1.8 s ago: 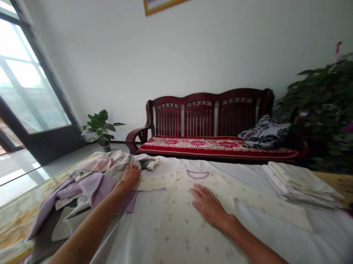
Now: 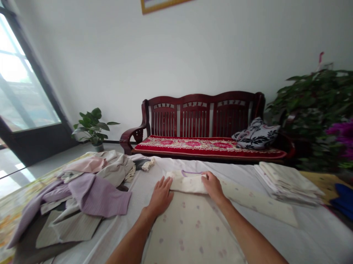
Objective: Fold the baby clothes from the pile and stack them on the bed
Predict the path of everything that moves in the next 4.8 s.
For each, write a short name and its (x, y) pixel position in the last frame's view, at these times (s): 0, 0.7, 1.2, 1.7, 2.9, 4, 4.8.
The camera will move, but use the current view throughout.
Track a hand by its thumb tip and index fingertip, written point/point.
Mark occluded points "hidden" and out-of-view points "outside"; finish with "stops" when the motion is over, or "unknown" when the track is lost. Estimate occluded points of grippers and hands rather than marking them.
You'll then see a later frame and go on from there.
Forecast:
cream patterned baby shirt with purple collar: (186, 205) (189, 207) (190, 207) (190, 206) (200, 211) (196, 214) (201, 209)
left hand: (170, 192)/(173, 179) (174, 193)/(177, 182) (173, 183)/(174, 175) (180, 180)/(180, 174) (202, 196)/(201, 185) (211, 204)/(212, 191) (205, 181)/(206, 183)
right hand: (205, 178)/(202, 176) (212, 182)/(208, 176) (211, 182)/(208, 178) (202, 182)/(198, 174) (275, 206)/(273, 199) (241, 190)/(240, 187) (250, 198)/(243, 193)

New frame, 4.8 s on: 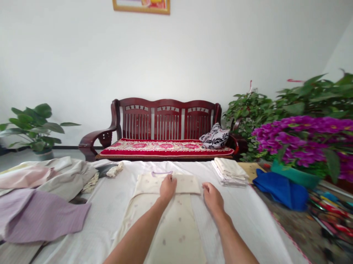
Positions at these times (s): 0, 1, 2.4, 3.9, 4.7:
left hand: (173, 179)/(173, 180) (149, 179)/(150, 174) unknown
right hand: (207, 187)/(202, 184) (189, 190)/(186, 189) (191, 183)/(186, 180) (171, 183)/(170, 176) (185, 176)/(183, 171)

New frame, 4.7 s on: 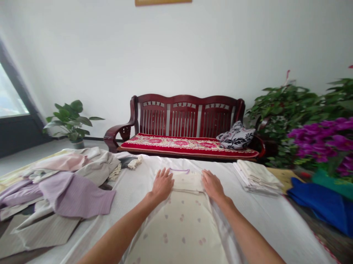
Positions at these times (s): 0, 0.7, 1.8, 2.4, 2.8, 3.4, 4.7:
cream patterned baby shirt with purple collar: (181, 204) (181, 200) (178, 209) (178, 210) (178, 210) (178, 197) (178, 197)
left hand: (172, 179)/(173, 174) (174, 186)/(172, 175) (149, 184)/(153, 177) (133, 244)/(140, 248) (132, 251)/(140, 250) (146, 199)/(146, 202) (164, 217)/(168, 199)
right hand: (204, 176)/(200, 171) (190, 177)/(189, 170) (208, 192)/(204, 182) (224, 242)/(214, 243) (222, 244)/(214, 245) (214, 205)/(213, 210) (195, 218)/(192, 199)

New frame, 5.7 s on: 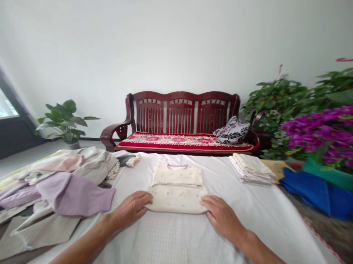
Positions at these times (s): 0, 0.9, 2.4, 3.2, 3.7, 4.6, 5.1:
cream patterned baby shirt with purple collar: (176, 191) (179, 174) (179, 174) (177, 176) stops
right hand: (211, 211)/(200, 203) (202, 164)/(199, 164) (198, 167)/(200, 167) (189, 170)/(188, 164) (216, 186)/(209, 182) (206, 184)/(206, 186) (198, 183)/(198, 173)

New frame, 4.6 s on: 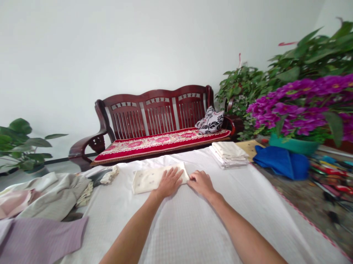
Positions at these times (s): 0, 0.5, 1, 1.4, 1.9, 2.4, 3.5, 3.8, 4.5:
cream patterned baby shirt with purple collar: (160, 179) (159, 179) (161, 179) (162, 178) (164, 177) (164, 177) (163, 189) stops
left hand: (181, 179)/(183, 171) (179, 181)/(181, 171) (129, 185)/(127, 180) (133, 185)/(132, 178) (151, 175)/(151, 167) (141, 174)/(142, 173) (125, 207)/(135, 207) (140, 198)/(151, 194) (129, 199)/(130, 201)
right hand: (190, 181)/(190, 182) (183, 181)/(182, 171) (183, 182)/(181, 172) (184, 182)/(182, 172) (176, 172)/(174, 164) (182, 166)/(180, 165) (198, 184)/(191, 188) (183, 184)/(175, 184) (185, 197)/(179, 197)

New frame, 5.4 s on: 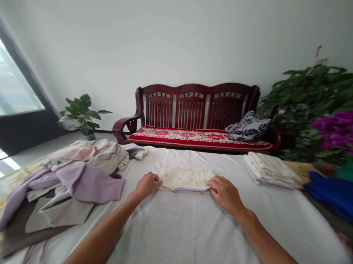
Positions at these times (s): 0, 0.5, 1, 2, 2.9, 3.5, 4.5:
cream patterned baby shirt with purple collar: (188, 180) (187, 180) (191, 181) (187, 180) (187, 181) (192, 167) (191, 184)
left hand: (160, 181)/(157, 184) (159, 181)/(157, 185) (165, 184)/(171, 181) (181, 175)/(178, 165) (164, 171)/(165, 165) (165, 162)/(167, 159) (187, 187)/(185, 175)
right hand: (214, 188)/(207, 186) (216, 188)/(211, 190) (223, 193)/(212, 191) (192, 178)/(193, 168) unknown

